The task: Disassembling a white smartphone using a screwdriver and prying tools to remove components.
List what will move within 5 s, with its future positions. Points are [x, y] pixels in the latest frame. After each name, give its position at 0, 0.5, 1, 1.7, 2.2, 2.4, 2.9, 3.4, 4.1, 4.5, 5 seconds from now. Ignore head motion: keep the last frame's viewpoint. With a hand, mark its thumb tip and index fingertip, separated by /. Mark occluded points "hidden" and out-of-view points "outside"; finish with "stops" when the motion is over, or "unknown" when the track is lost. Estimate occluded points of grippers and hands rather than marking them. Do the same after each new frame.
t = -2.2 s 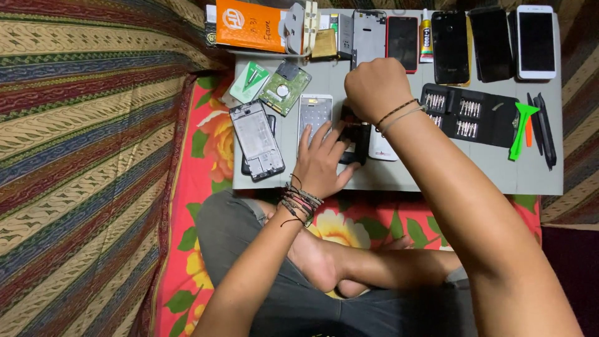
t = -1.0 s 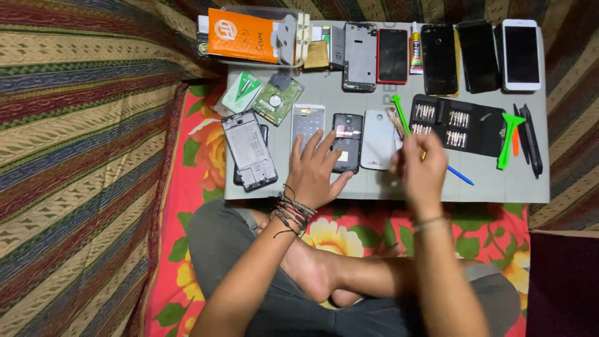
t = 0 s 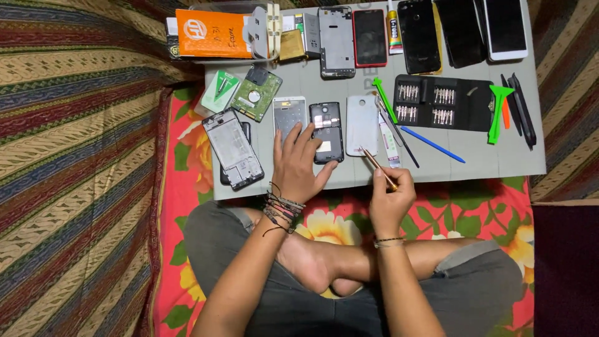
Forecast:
copper and gold precision screwdriver: [379, 169] [381, 171] [382, 170] [382, 168] [382, 168] [382, 167] [385, 174] [379, 210] [374, 211] [371, 221] [368, 225]
left hand: [337, 160]/[320, 142] [333, 156]/[320, 139] [326, 158]/[317, 144] [303, 163]/[303, 147] [307, 164]/[305, 147] [308, 165]/[307, 148] [313, 167]/[311, 148] [339, 205]/[345, 190] [327, 193]/[335, 185] [328, 197]/[336, 191] [328, 202]/[335, 196]
right hand: [379, 170]/[383, 172] [382, 172]/[385, 174] [382, 172]/[385, 172] [382, 170]/[387, 170] [383, 169]/[386, 168] [383, 169]/[385, 169] [384, 174]/[386, 174] [382, 215]/[382, 213] [375, 219]/[379, 210] [372, 231]/[381, 221] [370, 233]/[377, 224]

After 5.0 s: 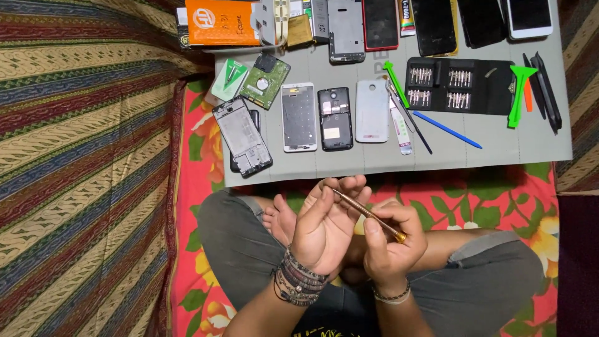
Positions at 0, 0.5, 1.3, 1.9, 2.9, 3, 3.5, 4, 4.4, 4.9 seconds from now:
copper and gold precision screwdriver: [369, 214] [372, 220] [369, 208] [379, 172] [359, 144] [357, 143] [346, 137] hidden hidden hidden
left hand: [328, 191]/[335, 184] [330, 196]/[336, 191] [338, 193]/[344, 184] [323, 162]/[321, 156] [317, 145]/[316, 144] [318, 145]/[317, 144] [325, 151]/[325, 136] stops
right hand: [371, 223]/[379, 214] [365, 222]/[376, 217] [368, 218]/[376, 210] [376, 170]/[379, 167] [351, 141]/[353, 141] [350, 141]/[352, 140] [339, 143]/[340, 139] [349, 139]/[353, 136] [346, 134]/[353, 134] [344, 138]/[351, 135]

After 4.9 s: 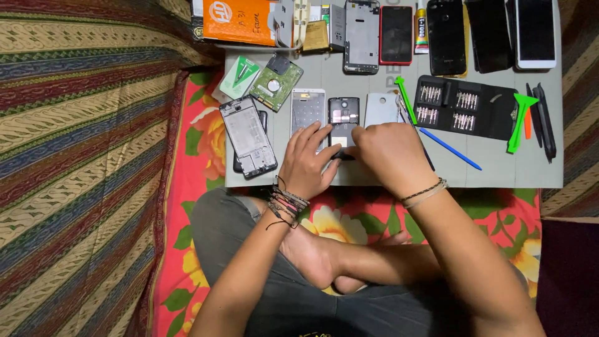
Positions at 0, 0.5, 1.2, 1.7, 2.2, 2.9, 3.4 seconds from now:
copper and gold precision screwdriver: hidden hidden hidden hidden [383, 140] [388, 173] [387, 179]
left hand: [338, 158]/[339, 145] [336, 157]/[339, 145] [336, 157]/[337, 145] [336, 157]/[339, 145] [340, 156]/[339, 145] [346, 168]/[350, 154] [344, 162]/[343, 148]
right hand: [358, 147]/[366, 144] [359, 139]/[363, 143] [362, 136]/[363, 143] [360, 138]/[362, 144] [386, 140]/[399, 143] [389, 175]/[388, 173] [386, 186]/[385, 177]

